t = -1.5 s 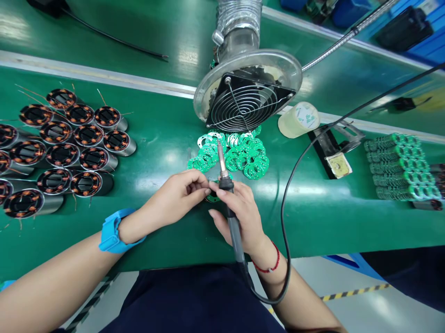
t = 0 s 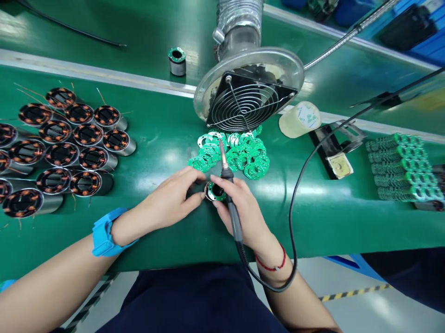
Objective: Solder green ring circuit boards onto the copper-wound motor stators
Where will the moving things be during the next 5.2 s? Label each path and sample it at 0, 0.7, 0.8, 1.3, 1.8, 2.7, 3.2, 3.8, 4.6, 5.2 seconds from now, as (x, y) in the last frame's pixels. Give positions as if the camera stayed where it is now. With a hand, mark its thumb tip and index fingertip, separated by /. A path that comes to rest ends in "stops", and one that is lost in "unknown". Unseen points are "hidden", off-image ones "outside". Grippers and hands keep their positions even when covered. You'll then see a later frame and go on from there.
soldering iron: (232, 209) (236, 224) (241, 224) (280, 239) (235, 213) (239, 202) (251, 215) (257, 210) (240, 215) (246, 232)
motor stator with green ring board: (215, 191) (213, 194) (213, 194) (213, 193) (214, 194) (215, 196) (207, 197) (209, 192) (212, 203) (207, 204)
left hand: (202, 191)/(204, 190) (203, 187)/(204, 194) (201, 187)/(202, 195) (199, 187)/(200, 195) (199, 186)/(201, 195) (211, 195)/(214, 186) (213, 198)/(221, 190) (197, 195)/(211, 169) (214, 199)/(228, 192) (209, 199)/(217, 183)
right hand: (217, 198)/(209, 178) (219, 204)/(211, 188) (225, 204)/(219, 188) (252, 229)/(238, 212) (218, 204)/(212, 182) (211, 208)/(224, 172) (221, 204)/(224, 183) (221, 200)/(227, 180) (203, 213)/(224, 194) (226, 203)/(213, 204)

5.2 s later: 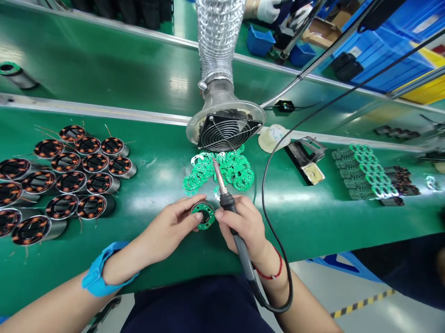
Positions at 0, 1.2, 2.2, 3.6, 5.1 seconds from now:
soldering iron: (236, 236) (239, 228) (270, 212) (264, 198) (275, 225)
motor stator with green ring board: (202, 216) (197, 221) (188, 187) (161, 97) (161, 97)
copper-wound motor stator: (122, 166) (122, 166) (122, 166) (126, 171) (201, 212)
left hand: (204, 212)/(211, 197) (204, 212)/(211, 206) (189, 184)/(186, 180) (133, 176)/(136, 179) (206, 218)/(210, 201)
right hand: (219, 213)/(207, 215) (214, 213)/(210, 206) (249, 201)/(248, 188) (246, 192)/(247, 181) (252, 213)/(250, 204)

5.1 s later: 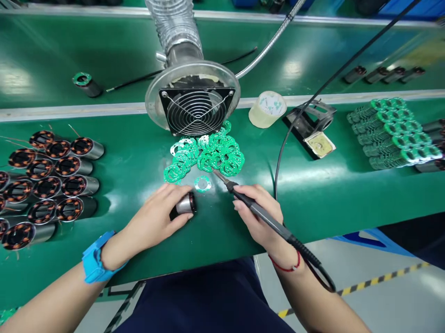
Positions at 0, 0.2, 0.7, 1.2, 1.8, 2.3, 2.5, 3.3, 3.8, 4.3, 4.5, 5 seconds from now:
soldering iron: (259, 211) (265, 212) (262, 211) (261, 212) (253, 216) (240, 208) (228, 204) (200, 211) (201, 211) (205, 221) (225, 222) (237, 234)
copper-wound motor stator: (184, 203) (186, 200) (187, 197) (187, 197) (188, 199) (184, 196) (183, 199) (184, 206) (176, 207) (172, 206) (177, 204) (178, 205)
green ring circuit board: (203, 183) (203, 183) (203, 183) (203, 183) (203, 183) (203, 183) (206, 190) (183, 200) (187, 205) (183, 203) (188, 203) (188, 202)
left hand: (189, 210)/(193, 191) (190, 205)/(191, 191) (192, 203)/(192, 188) (192, 202)/(191, 190) (193, 201)/(192, 188) (192, 200)/(189, 186) (189, 205)/(187, 187) (183, 212)/(189, 199) (179, 199)/(180, 205) (176, 199)/(177, 204) (175, 197)/(176, 203) (177, 195)/(176, 200)
right hand: (235, 199)/(231, 190) (238, 201)/(236, 197) (237, 200)/(234, 199) (236, 202)/(233, 200) (233, 208)/(229, 194) (225, 200)/(217, 186) (211, 199)/(210, 183) (185, 213)/(174, 192) (190, 212)/(174, 189) (196, 209)/(177, 196) (204, 214)/(198, 194) (210, 224)/(201, 209)

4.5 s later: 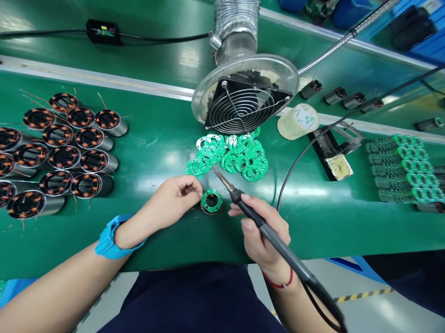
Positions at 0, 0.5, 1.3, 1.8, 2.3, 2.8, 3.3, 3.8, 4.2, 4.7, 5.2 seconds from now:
soldering iron: (268, 231) (284, 247) (230, 205) (236, 222) (281, 237) (243, 218) (232, 205) (240, 223) (286, 244) (270, 227) (236, 215)
green ring circuit board: (211, 201) (211, 200) (214, 194) (211, 195) (212, 195) (212, 194) (217, 193) (213, 195) stops
left hand: (200, 193)/(199, 199) (202, 191)/(199, 196) (201, 194)/(200, 196) (202, 192)/(202, 197) (199, 191)/(198, 196) (198, 190)/(198, 196) (199, 193)/(201, 200) (201, 192)/(201, 199) (197, 191)/(198, 199) (198, 191)/(199, 199) (208, 198)/(211, 190)
right hand: (240, 218)/(238, 197) (249, 230)/(238, 213) (211, 202)/(210, 181) (219, 204)/(210, 191) (249, 222)/(238, 210) (225, 205)/(218, 188) (211, 200)/(210, 177) (222, 205)/(214, 192) (256, 230)/(240, 214) (246, 213)/(245, 193) (217, 207)/(207, 184)

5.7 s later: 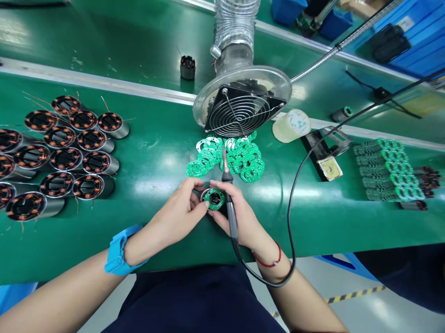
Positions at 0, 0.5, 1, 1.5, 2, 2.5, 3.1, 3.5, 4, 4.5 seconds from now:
soldering iron: (230, 208) (233, 215) (250, 215) (256, 207) (253, 220) (250, 206) (237, 218) (246, 225) (249, 212) (292, 186)
copper-wound motor stator: (211, 198) (203, 199) (207, 205) (219, 207) (215, 226) (204, 197) (210, 212) (203, 208) (209, 215) (168, 131)
green ring circuit board: (215, 198) (204, 199) (208, 204) (228, 224) (217, 228) (215, 220) (212, 211) (207, 215) (214, 225) (171, 128)
left hand: (207, 201)/(206, 188) (206, 195)/(212, 182) (209, 201)/(213, 184) (195, 205)/(221, 184) (211, 213)/(217, 202) (194, 201)/(205, 186) (209, 204)/(216, 197) (205, 211)/(212, 190) (209, 216)/(214, 192) (176, 132)/(172, 129)
right hand: (210, 210)/(213, 182) (210, 209)/(219, 194) (226, 202)/(228, 188) (224, 203)/(229, 184) (222, 207)/(222, 193) (217, 198)/(221, 181) (200, 225)/(224, 188) (223, 203)/(218, 197) (216, 211)/(222, 186) (278, 170)/(275, 156)

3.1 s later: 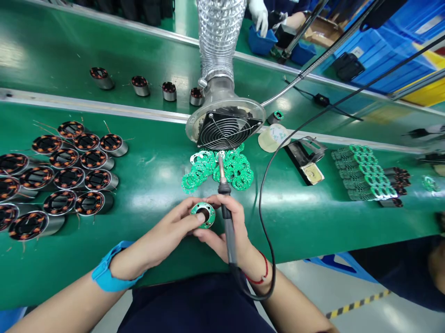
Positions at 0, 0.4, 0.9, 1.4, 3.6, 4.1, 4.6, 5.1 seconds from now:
soldering iron: (228, 222) (237, 228) (239, 216) (277, 191) hidden (294, 183) (288, 205) (243, 187)
copper-wound motor stator: (202, 216) (197, 215) (202, 220) (166, 150) (131, 68) stops
green ring circuit board: (203, 215) (201, 220) (206, 227) (168, 147) (129, 59) stops
copper-wound motor stator: (113, 144) (113, 144) (113, 144) (113, 144) (113, 144) (113, 144) (149, 175) (180, 210)
copper-wound motor stator: (197, 96) (197, 96) (197, 96) (197, 96) (107, 88) (125, 134) stops
left hand: (204, 212)/(210, 205) (201, 219)/(206, 199) (204, 223)/(209, 201) (172, 149)/(168, 146) (115, 89)/(109, 83) (92, 134)/(112, 135) (158, 176)/(150, 177) (182, 214)/(177, 201)
right hand: (196, 232)/(216, 196) (216, 209)/(210, 204) (210, 218)/(214, 194) (264, 177)/(260, 165) unknown

